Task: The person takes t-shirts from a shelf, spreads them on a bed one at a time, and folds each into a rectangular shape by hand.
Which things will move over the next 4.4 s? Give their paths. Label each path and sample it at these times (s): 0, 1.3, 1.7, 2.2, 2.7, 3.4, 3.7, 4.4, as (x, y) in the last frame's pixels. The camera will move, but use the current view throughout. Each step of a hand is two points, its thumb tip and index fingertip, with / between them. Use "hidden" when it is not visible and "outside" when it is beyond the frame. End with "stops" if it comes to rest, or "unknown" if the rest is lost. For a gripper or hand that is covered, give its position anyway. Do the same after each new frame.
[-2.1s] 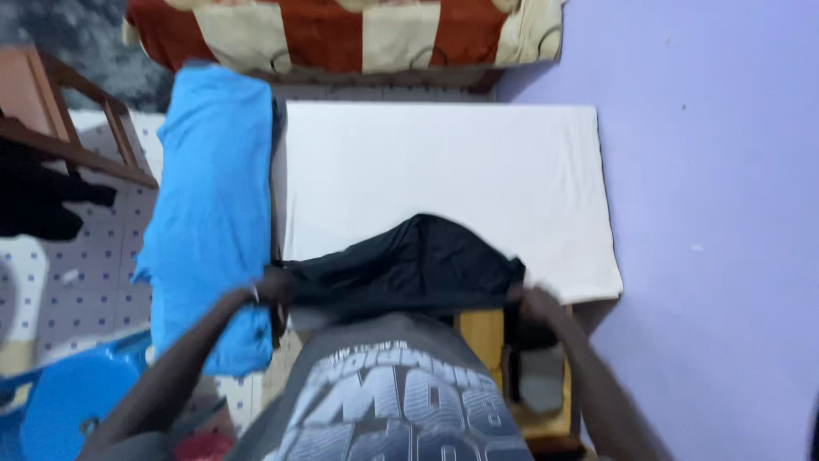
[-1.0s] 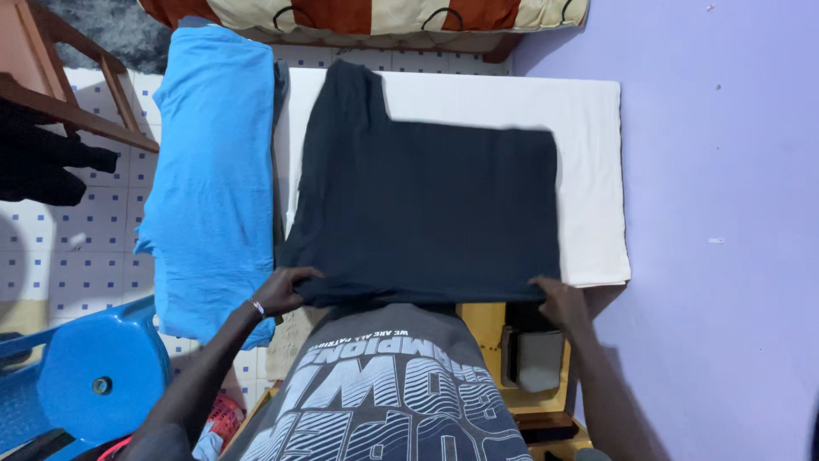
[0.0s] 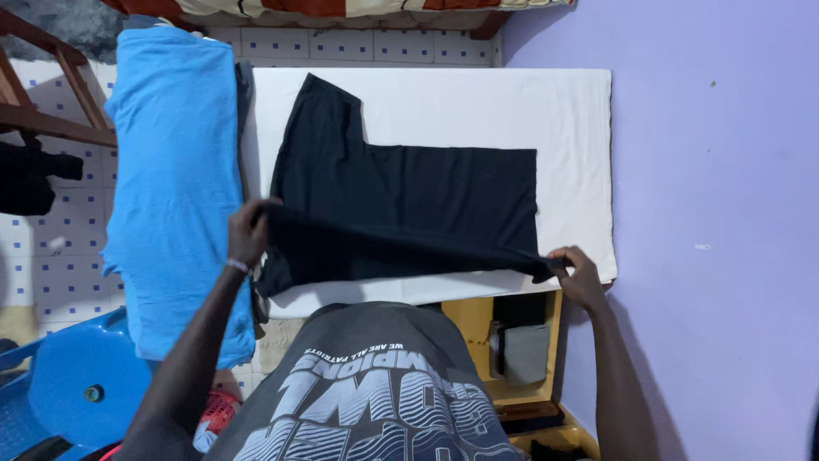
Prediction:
plain dark navy t-shirt: (399, 215) (388, 186) (389, 230) (354, 247) (247, 275) (59, 336) (18, 303) (172, 219)
left hand: (265, 214)/(275, 202) (277, 208)/(283, 201) (277, 259)/(283, 243) (225, 275)/(241, 253) (16, 378)/(54, 329) outside outside (218, 365)/(220, 365)
right hand: (551, 265)/(550, 257) (500, 223)/(492, 224) (529, 262)/(516, 249) (492, 240)/(476, 230) (458, 211)/(443, 197) (285, 126)/(266, 124) (164, 28)/(139, 37) (230, 195)/(237, 183)

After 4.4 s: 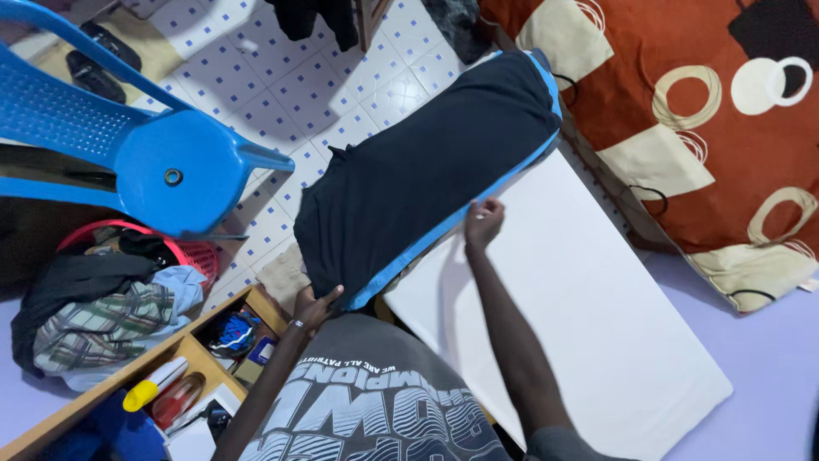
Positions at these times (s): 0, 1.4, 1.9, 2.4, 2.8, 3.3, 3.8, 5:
plain dark navy t-shirt: (425, 173) (427, 212) stops
black t-shirt with white lettering: outside outside outside outside outside outside (551, 460) outside
left hand: (339, 290)/(334, 286) (378, 301)/(384, 291) (411, 390)/(410, 383) (423, 459)/(422, 456) (447, 438)/(445, 439) (494, 402)/(494, 399) (510, 403)/(502, 395) outside
right hand: (473, 199)/(486, 198) (456, 380)/(458, 374) outside outside outside (492, 440)/(495, 436) (500, 420)/(497, 412) outside

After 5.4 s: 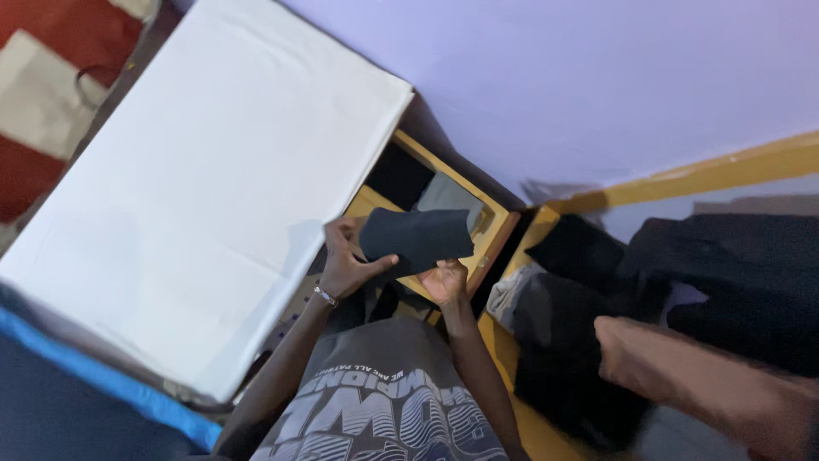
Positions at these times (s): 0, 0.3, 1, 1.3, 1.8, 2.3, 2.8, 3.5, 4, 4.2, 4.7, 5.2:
black t-shirt with white lettering: (416, 238) (337, 286) (169, 337) (174, 308) (183, 245) (172, 249) (142, 271) (84, 323) (137, 325) (116, 338) (136, 325) (140, 326)
left hand: (394, 260)/(352, 217) (350, 297)/(330, 249) (250, 318)/(248, 290) (252, 300)/(249, 280) (264, 259)/(263, 249) (259, 262)/(238, 254) (256, 261)/(210, 241) (208, 277)/(183, 268) (209, 318)/(185, 317) (205, 313)/(168, 311) (221, 314)/(201, 295) (205, 321)/(189, 315)
right hand: (441, 262)/(429, 239) (399, 260)/(383, 239) (266, 274)/(258, 271) (259, 267)/(254, 250) (260, 216)/(251, 201) (254, 213)/(261, 194) (259, 234)/(260, 208) (200, 268)/(203, 262) (242, 267)/(237, 252) (250, 265)/(240, 246) (272, 250)/(281, 230) (247, 257)/(264, 240)

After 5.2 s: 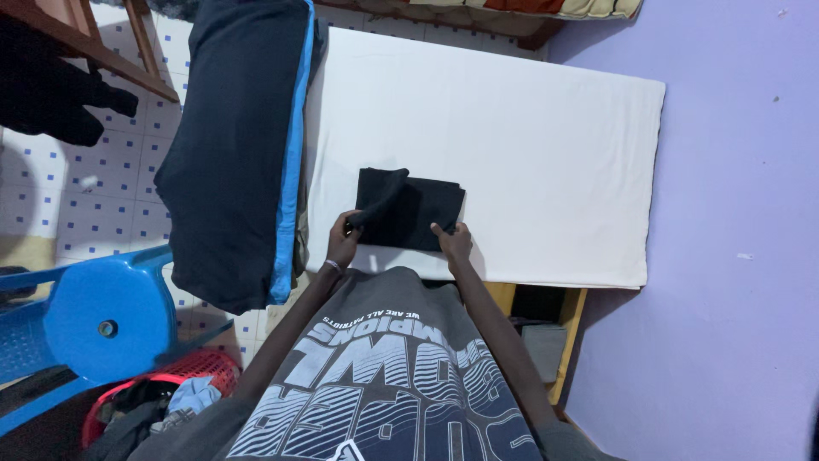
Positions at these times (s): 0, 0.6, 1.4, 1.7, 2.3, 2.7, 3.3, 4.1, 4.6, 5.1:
black t-shirt with white lettering: (407, 211) (401, 211) (462, 215) (465, 215) (446, 217) (446, 221) (445, 224) (420, 157) (425, 160) (419, 152)
left hand: (360, 228)/(359, 214) (344, 220)/(340, 201) (401, 255)/(404, 223) (402, 245)/(399, 220) (358, 213)/(353, 203) (346, 210)/(342, 211) (366, 212)/(364, 211) (386, 242)/(388, 238) (391, 255)/(391, 253) (385, 261)/(371, 263)
right hand: (431, 228)/(446, 230) (455, 222)/(465, 214) (446, 226)/(458, 216) (423, 220)/(429, 217) (376, 229)/(374, 221) (482, 244)/(481, 247) (527, 235)/(530, 235) (442, 155)/(461, 168) (437, 232)/(446, 227) (416, 239)/(430, 223)

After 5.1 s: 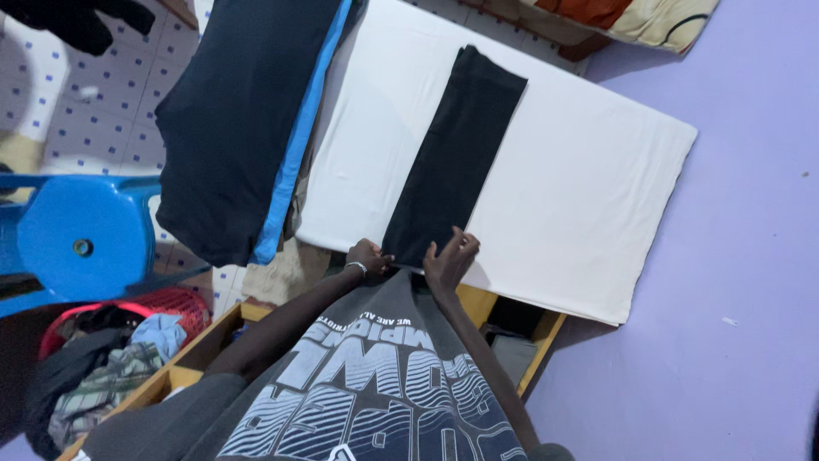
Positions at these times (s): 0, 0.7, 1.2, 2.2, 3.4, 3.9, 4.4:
black t-shirt with white lettering: (453, 156) (453, 160) (452, 173) (500, 156) (457, 181) (465, 184) (473, 177)
left hand: (392, 257)/(377, 256) (401, 245)/(395, 245) (402, 239)/(405, 238) (359, 68)/(383, 64) (398, 265)/(401, 255) (396, 262)/(387, 240) (350, 213)/(355, 206)
right hand: (431, 245)/(449, 232) (456, 252)/(447, 238) (504, 257)/(489, 252) (668, 229)/(658, 214) (431, 283)/(434, 267) (490, 293)/(489, 277) (582, 307)/(577, 302)

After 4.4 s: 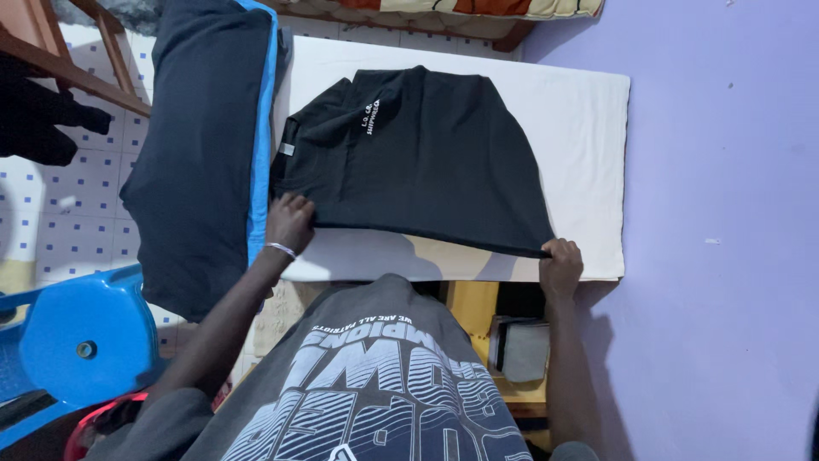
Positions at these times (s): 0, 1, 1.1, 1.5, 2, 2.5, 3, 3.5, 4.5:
black t-shirt with white lettering: (412, 160) (459, 114) (452, 110) (414, 203) (433, 56) (415, 166) (400, 179) (392, 164) (399, 159)
left hand: (307, 222)/(310, 214) (262, 50)/(240, 45) (264, 80)/(259, 81) (291, 221)/(294, 214) outside (269, 222)/(285, 201) (286, 236)/(285, 235) (277, 160)/(279, 151) (307, 196)/(294, 224)
right hand: (552, 254)/(546, 251) (663, 181)/(662, 162) (624, 202)/(615, 177) (536, 257)/(526, 249) (698, 132)/(700, 111) (560, 255)/(545, 235) (506, 277)/(515, 268) (537, 209)/(535, 203) (476, 203)/(474, 221)

